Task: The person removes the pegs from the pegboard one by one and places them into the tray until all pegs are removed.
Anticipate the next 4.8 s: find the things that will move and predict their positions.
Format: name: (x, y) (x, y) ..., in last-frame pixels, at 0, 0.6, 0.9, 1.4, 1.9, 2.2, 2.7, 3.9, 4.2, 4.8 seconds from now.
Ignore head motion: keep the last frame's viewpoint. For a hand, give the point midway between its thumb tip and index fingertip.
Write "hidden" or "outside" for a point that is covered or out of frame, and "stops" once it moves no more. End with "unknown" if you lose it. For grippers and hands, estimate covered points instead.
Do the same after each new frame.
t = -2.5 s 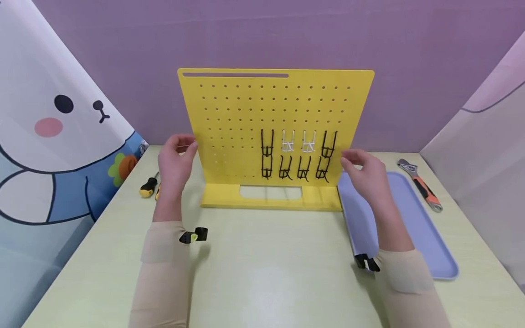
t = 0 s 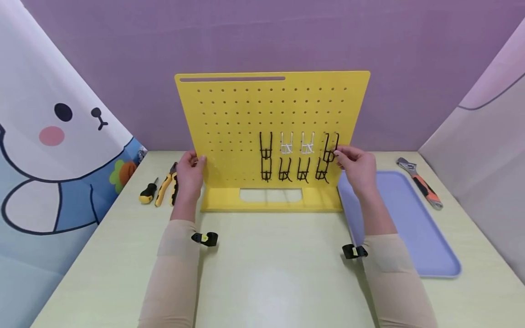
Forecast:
black wire peg hook: (330, 150) (343, 165) (352, 171) (356, 184) (354, 197) (350, 198) stops
right hand: (334, 150) (348, 164) (355, 170) (359, 183) (357, 196) (353, 198) (361, 184) (316, 144) (314, 144) (310, 142)

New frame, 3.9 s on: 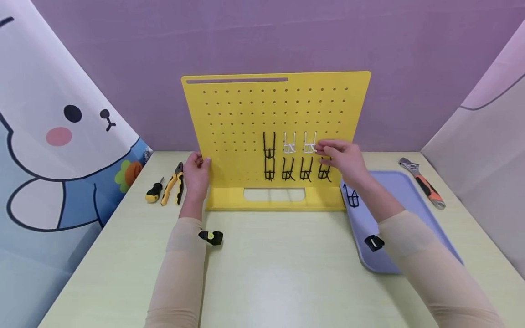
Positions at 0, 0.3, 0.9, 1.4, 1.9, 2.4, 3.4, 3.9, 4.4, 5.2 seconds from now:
white wire peg hook: (310, 145) (310, 145) (309, 146) (309, 146) (309, 145) (309, 145) (352, 160) (369, 176) (367, 193) (365, 199)
right hand: (319, 144) (317, 144) (313, 141) (310, 142) (312, 142) (313, 141) (356, 156) (372, 174) (370, 189) (368, 197)

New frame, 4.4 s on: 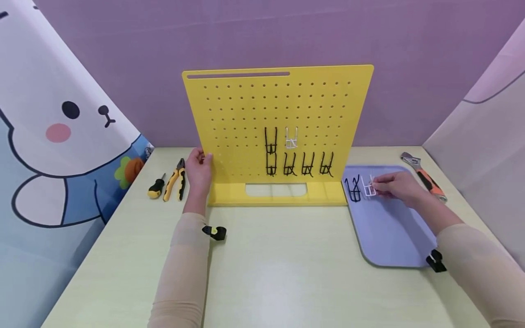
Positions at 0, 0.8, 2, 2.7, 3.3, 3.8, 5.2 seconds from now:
white wire peg hook: (291, 140) (291, 140) (291, 140) (291, 140) (292, 142) (290, 142) (320, 148)
right hand: (372, 184) (369, 191) (335, 134) (301, 138) (295, 138) (292, 139) (322, 145)

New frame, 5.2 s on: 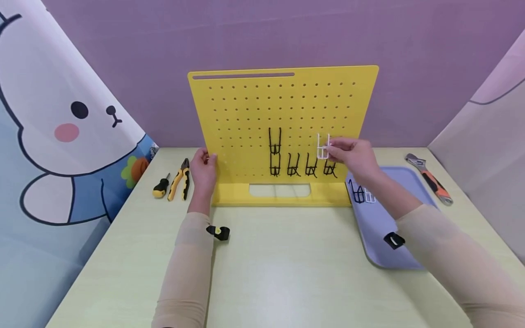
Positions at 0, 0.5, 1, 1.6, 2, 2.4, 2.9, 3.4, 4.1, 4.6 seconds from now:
white wire peg hook: (323, 149) (358, 156) (386, 165) (387, 186) (385, 196) (383, 196) stops
right hand: (326, 145) (360, 154) (387, 162) (389, 184) (386, 193) (385, 192) (389, 189) (394, 145) (333, 136) (298, 142)

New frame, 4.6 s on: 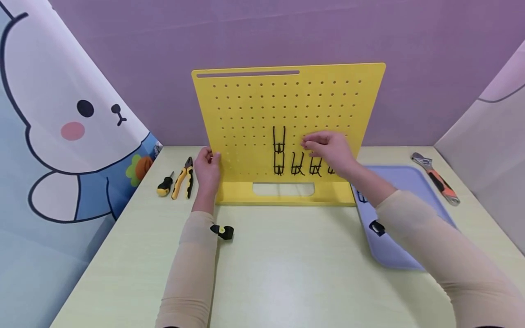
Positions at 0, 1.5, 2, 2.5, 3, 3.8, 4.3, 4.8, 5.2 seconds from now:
black wire peg hook: (279, 143) (278, 144) (279, 146) (279, 147) (319, 149) (389, 161) (409, 177) (400, 195) (397, 196)
right hand: (302, 141) (280, 143) (280, 143) (283, 144) (323, 144) (390, 158) (411, 174) (404, 192) (399, 194)

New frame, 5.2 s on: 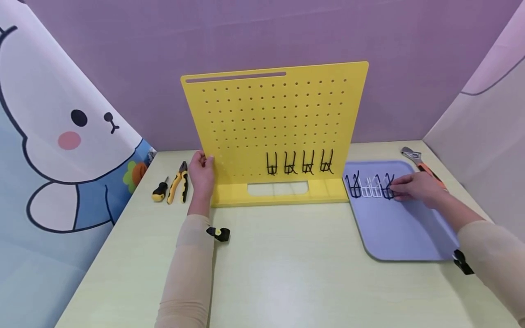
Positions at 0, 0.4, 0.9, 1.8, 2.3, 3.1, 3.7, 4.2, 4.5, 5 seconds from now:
black wire peg hook: (326, 163) (326, 163) (326, 163) (326, 163) (326, 163) (326, 165) (327, 165) (335, 161) (349, 158) (375, 156)
right hand: (390, 187) (392, 187) (395, 151) (341, 158) (331, 164) (328, 164) (329, 162) (338, 158) (353, 154) (377, 154)

